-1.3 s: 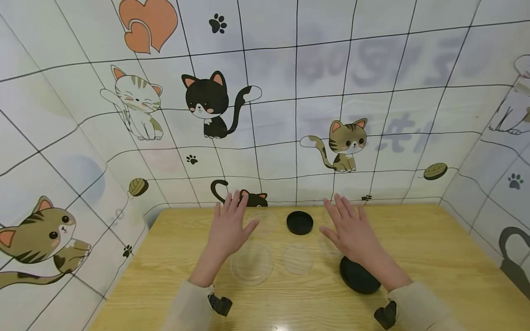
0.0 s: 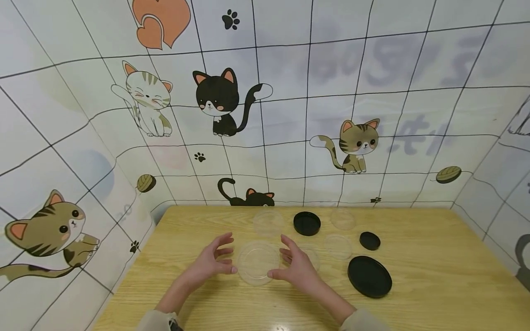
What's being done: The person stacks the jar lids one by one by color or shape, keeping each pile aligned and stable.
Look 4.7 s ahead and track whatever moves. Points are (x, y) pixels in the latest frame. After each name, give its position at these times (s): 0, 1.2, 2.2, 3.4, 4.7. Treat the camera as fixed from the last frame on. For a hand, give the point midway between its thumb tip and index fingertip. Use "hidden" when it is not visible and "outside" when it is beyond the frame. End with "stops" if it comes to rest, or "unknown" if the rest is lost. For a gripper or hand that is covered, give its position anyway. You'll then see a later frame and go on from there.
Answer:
large clear plastic lid: (258, 263) (253, 266) (257, 269) (295, 300) (303, 302)
left hand: (237, 251) (240, 265) (244, 267) (278, 299) (286, 304)
right hand: (278, 254) (271, 270) (274, 274) (315, 301) (324, 304)

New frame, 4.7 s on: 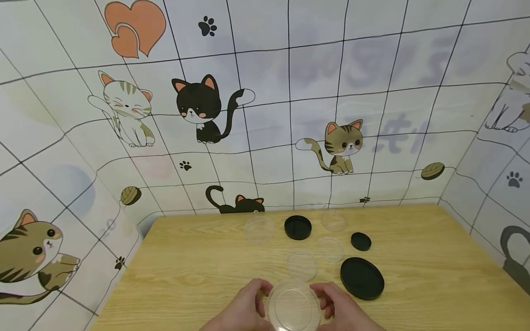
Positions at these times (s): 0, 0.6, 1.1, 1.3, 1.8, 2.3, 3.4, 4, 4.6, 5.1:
medium-large clear plastic lid: (260, 229) (260, 229) (260, 229) (260, 229) (260, 229) (260, 229) (249, 235) (249, 237) (248, 236) (250, 231)
left hand: (276, 311) (257, 277) (247, 242) (244, 234) (240, 223) (244, 226) (242, 238) (242, 240) (241, 237) (242, 235)
right hand: (315, 309) (307, 278) (285, 224) (279, 217) (272, 217) (269, 224) (262, 238) (263, 240) (263, 235) (265, 229)

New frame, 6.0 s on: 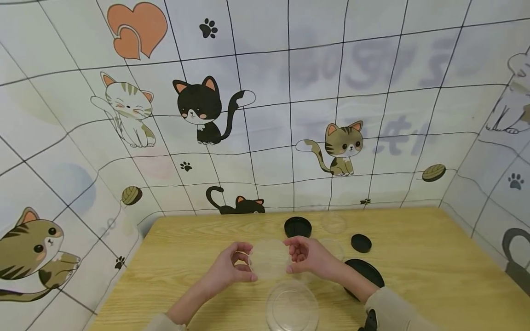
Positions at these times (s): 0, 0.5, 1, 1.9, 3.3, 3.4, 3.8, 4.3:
medium-large clear plastic lid: (270, 259) (285, 290) (289, 304) (287, 308) stops
left hand: (258, 263) (271, 290) (276, 306) (274, 310) (272, 290) (273, 281) (280, 264) (285, 260)
right hand: (288, 256) (304, 285) (308, 300) (306, 306) (313, 281) (317, 275) (321, 277) (321, 277)

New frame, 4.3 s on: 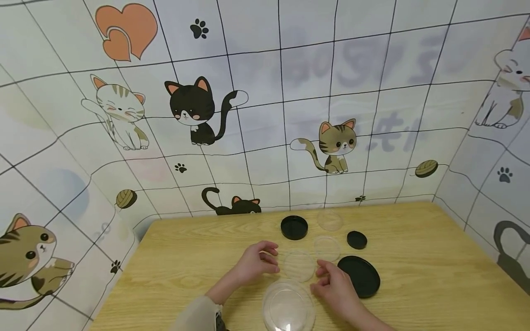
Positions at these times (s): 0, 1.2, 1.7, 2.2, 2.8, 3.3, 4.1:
medium clear plastic lid: (298, 265) (293, 260) (291, 262) (281, 288) (281, 303) stops
left hand: (282, 259) (287, 261) (283, 264) (273, 289) (273, 308) stops
right hand: (317, 274) (308, 264) (307, 266) (298, 293) (298, 307) stops

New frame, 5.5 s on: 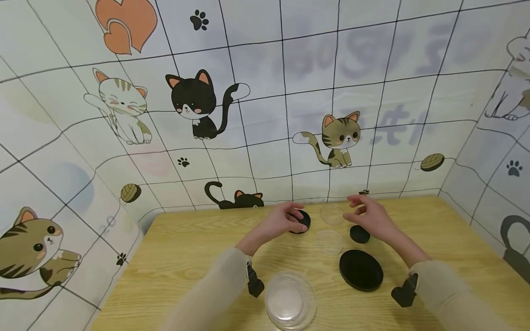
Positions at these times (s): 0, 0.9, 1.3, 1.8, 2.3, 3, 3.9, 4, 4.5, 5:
small clear plastic lid: (333, 214) (333, 214) (333, 214) (337, 213) (338, 214) (337, 214) (321, 228) (316, 233) (297, 261) (283, 289)
left hand: (309, 217) (329, 209) (331, 211) (333, 211) (336, 213) (336, 215) (315, 228) (310, 233) (290, 262) (278, 291)
right hand: (349, 207) (348, 211) (348, 213) (351, 214) (350, 217) (349, 215) (332, 228) (328, 233) (310, 261) (297, 289)

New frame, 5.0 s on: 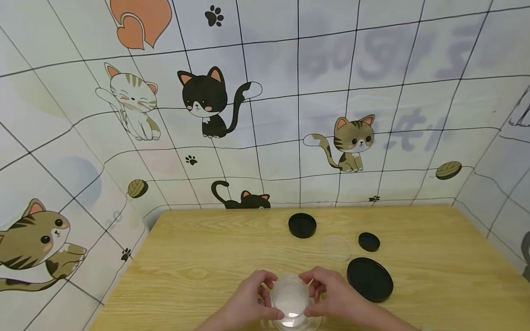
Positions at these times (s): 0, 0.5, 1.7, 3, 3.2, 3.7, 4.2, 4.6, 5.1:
small clear plastic lid: (290, 295) (289, 302) (290, 305) stops
left hand: (284, 297) (283, 306) (283, 308) (316, 244) (318, 245) (326, 245) (331, 245) (326, 249) (324, 252)
right hand: (304, 296) (302, 303) (302, 305) (347, 238) (348, 240) (347, 245) (346, 249) (343, 252) (340, 255)

